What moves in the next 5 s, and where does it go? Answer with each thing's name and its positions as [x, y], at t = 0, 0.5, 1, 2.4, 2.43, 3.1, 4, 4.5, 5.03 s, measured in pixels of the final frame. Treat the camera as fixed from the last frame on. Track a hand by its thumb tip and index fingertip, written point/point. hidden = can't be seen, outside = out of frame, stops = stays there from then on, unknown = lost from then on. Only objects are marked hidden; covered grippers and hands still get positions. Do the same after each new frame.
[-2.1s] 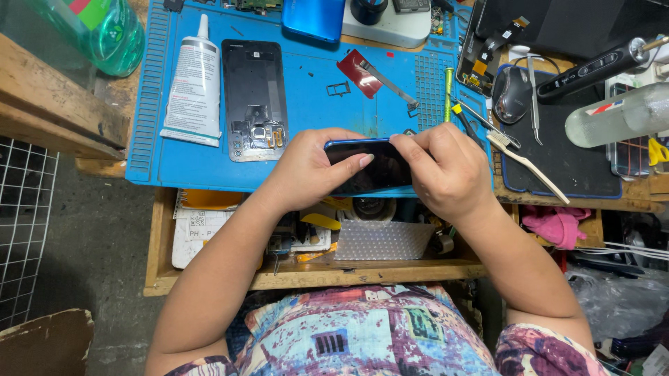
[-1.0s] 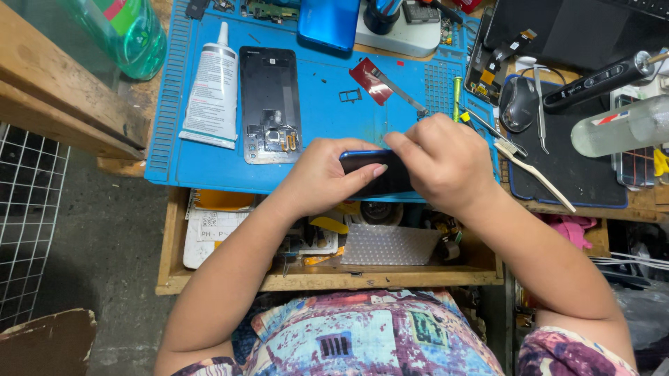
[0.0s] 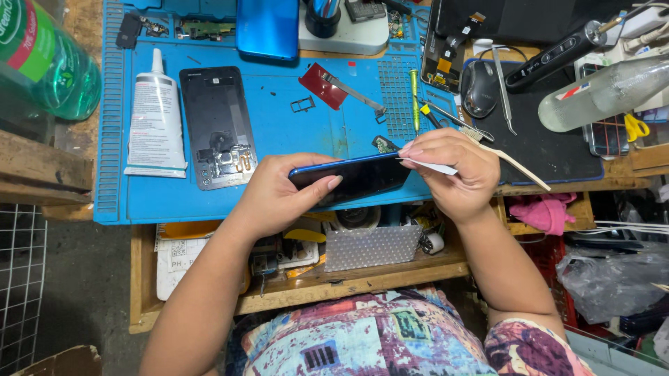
blue-edged smartphone with black screen: [352, 179] [348, 179] [345, 180] [334, 188] [335, 188] [343, 182] [342, 182] [342, 187] [357, 172]
thin white plastic pry card: [434, 166] [416, 175] [407, 176] [349, 192] [346, 192] [383, 183] [392, 183] [419, 152] [451, 116]
right hand: [405, 159]/[414, 155] [390, 163]/[401, 158] [387, 157]/[393, 155] [327, 181]/[331, 171] [326, 183]/[329, 171] [367, 166]/[368, 164] [384, 173]/[387, 166] [369, 186]/[374, 178] [429, 130]/[434, 111]

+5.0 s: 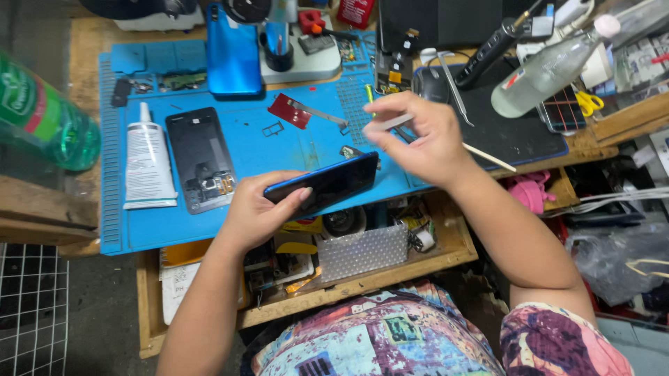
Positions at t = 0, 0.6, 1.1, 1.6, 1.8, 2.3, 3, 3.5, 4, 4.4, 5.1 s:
blue-edged smartphone with black screen: [325, 187] [320, 184] [320, 187] [314, 191] [307, 192] [316, 185] [321, 189] [327, 192] [326, 193] stops
thin white plastic pry card: [390, 123] [395, 95] [348, 96] [346, 104] [346, 104] [346, 104] [346, 104] [357, 101] [354, 96] [353, 98] hidden
left hand: [307, 194]/[309, 180] [301, 193]/[305, 179] [301, 196]/[304, 183] [296, 196]/[291, 170] [292, 189]/[272, 168] [299, 186]/[285, 169] [302, 195]/[292, 177] [308, 201]/[304, 181] [307, 202]/[303, 182] [307, 203]/[301, 184] [304, 206]/[298, 185]
right hand: [372, 138]/[371, 121] [395, 90]/[385, 84] [344, 76]/[340, 54] outside outside unknown

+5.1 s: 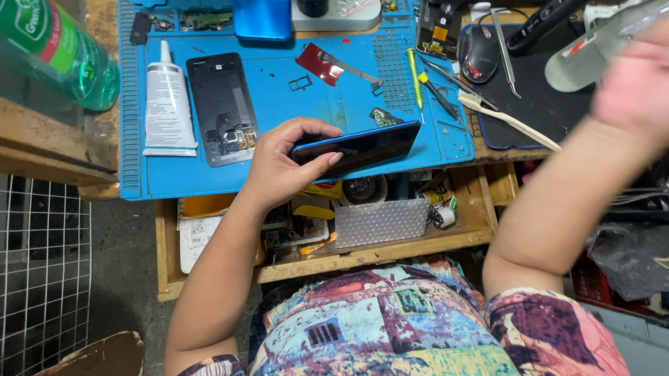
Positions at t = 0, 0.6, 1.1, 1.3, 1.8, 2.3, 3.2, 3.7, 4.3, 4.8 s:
thin white plastic pry card: hidden hidden [423, 158] [422, 154] [423, 150] [449, 123] outside hidden hidden outside
left hand: [337, 159]/[333, 135] [337, 163]/[341, 140] [339, 160]/[343, 136] stops
right hand: [659, 24]/[658, 39] [625, 149]/[623, 159] [415, 137]/[424, 140] [418, 141]/[424, 141] [419, 135]/[423, 136] [422, 132]/[442, 109] outside unknown

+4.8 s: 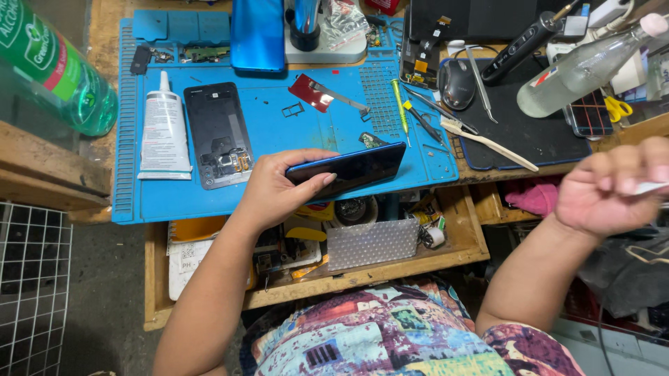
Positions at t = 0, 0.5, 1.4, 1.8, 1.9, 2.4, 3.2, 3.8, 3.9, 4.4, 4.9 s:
thin white plastic pry card: [650, 188] [549, 137] [609, 164] [567, 152] [557, 150] [508, 137] [475, 140] [509, 137] [529, 137] [534, 133] [540, 128]
right hand: [663, 183]/[652, 175] [539, 150]/[537, 146] [604, 174]/[616, 164] [616, 171]/[615, 165] [590, 166]/[590, 161] [501, 145]/[519, 139] [485, 149]/[496, 131] [515, 145]/[539, 124] [533, 141]/[575, 124] [654, 152]/outside [548, 138]/[562, 130]

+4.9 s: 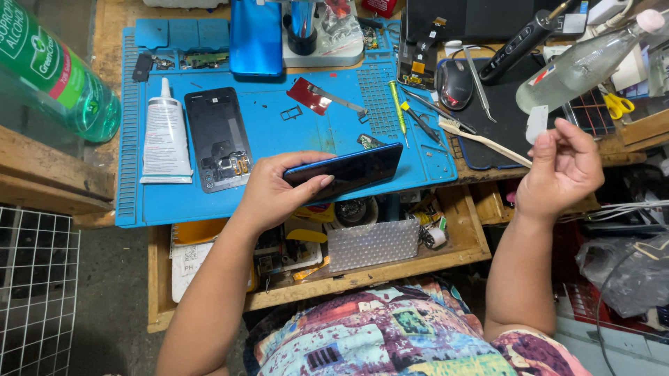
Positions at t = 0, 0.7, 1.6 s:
thin white plastic pry card: [536, 124] [507, 124] [480, 125]
right hand: [545, 133]/[559, 126] [513, 134]/[523, 124] [492, 136]/[498, 126]

